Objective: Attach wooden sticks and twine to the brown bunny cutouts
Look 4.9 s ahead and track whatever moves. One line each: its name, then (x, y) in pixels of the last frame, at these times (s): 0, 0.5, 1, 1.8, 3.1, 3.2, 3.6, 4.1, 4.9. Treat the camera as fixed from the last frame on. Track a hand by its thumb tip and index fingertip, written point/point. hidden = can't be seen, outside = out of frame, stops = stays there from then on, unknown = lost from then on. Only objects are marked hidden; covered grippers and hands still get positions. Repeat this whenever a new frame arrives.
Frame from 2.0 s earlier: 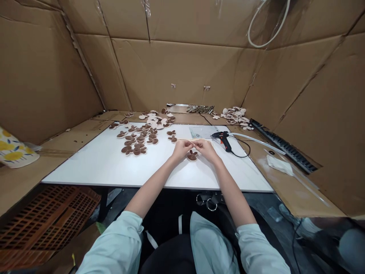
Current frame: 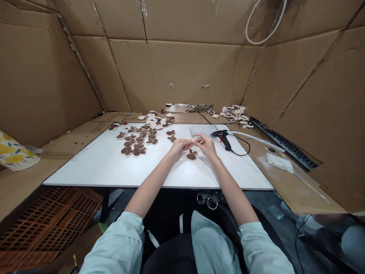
right hand: (194, 142)/(193, 136) (196, 141)/(195, 135) (196, 143)/(193, 139) (194, 144)/(192, 145) (194, 143)/(193, 144) (194, 144)/(193, 144) (194, 143)/(194, 144) (194, 142)/(195, 143) (200, 139)/(197, 136)

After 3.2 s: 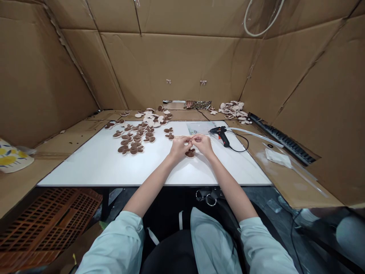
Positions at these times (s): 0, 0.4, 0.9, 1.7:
right hand: (192, 141)/(191, 141) (192, 140)/(192, 141) (192, 139)/(193, 141) (198, 137)/(195, 133)

